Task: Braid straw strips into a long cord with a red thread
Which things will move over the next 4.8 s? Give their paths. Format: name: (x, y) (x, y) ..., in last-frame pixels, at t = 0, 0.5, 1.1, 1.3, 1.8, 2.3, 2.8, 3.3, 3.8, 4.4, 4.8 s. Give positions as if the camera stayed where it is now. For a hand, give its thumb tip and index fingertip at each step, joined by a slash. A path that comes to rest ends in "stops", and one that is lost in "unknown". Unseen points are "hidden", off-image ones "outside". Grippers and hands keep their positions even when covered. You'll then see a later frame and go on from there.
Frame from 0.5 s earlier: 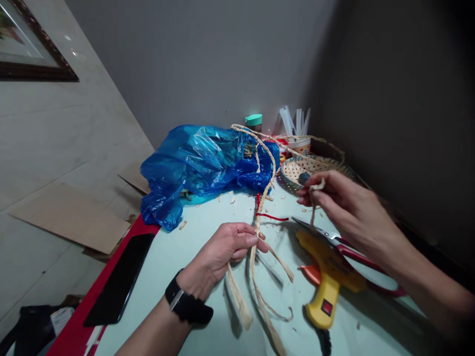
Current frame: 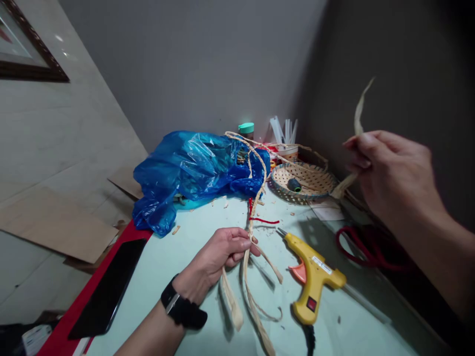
single straw strip: (359, 148) (291, 182) (284, 282) (285, 286) (288, 301) (302, 269) (306, 275) (263, 243) (257, 248) stops
left hand: (254, 246)/(253, 244) (257, 243)/(254, 242) (257, 243)/(254, 239) (259, 243)/(254, 238) (259, 241)/(253, 237) (256, 243)/(254, 242) (259, 247)/(258, 241) (258, 249)/(257, 239) (257, 249)/(256, 239) (257, 250)/(256, 239) (257, 251)/(258, 255)
right hand: (356, 140)/(351, 146) (281, 212)/(287, 221) (268, 249)/(286, 266) (269, 250)/(286, 270) (270, 263)/(277, 275) (272, 243)/(272, 254) (261, 241)/(261, 256) (276, 249)/(267, 253) (273, 257)/(263, 259) (266, 250)/(264, 259) (262, 248)/(267, 263)

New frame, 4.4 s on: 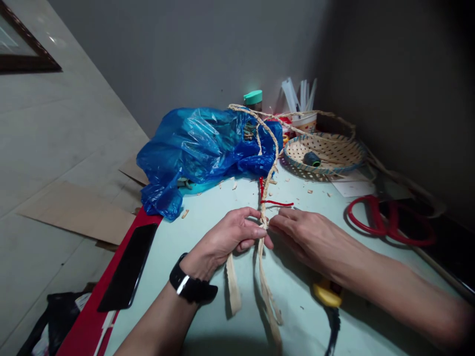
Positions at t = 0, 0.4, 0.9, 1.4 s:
single straw strip: (267, 224) (269, 228) (271, 226) (347, 299)
left hand: (271, 232)/(269, 220) (270, 232)/(271, 236) (267, 227)/(274, 232) (285, 269)/(292, 272)
right hand: (281, 231)/(278, 240) (276, 229)/(282, 244) (273, 223)/(285, 241) (273, 223)/(272, 246)

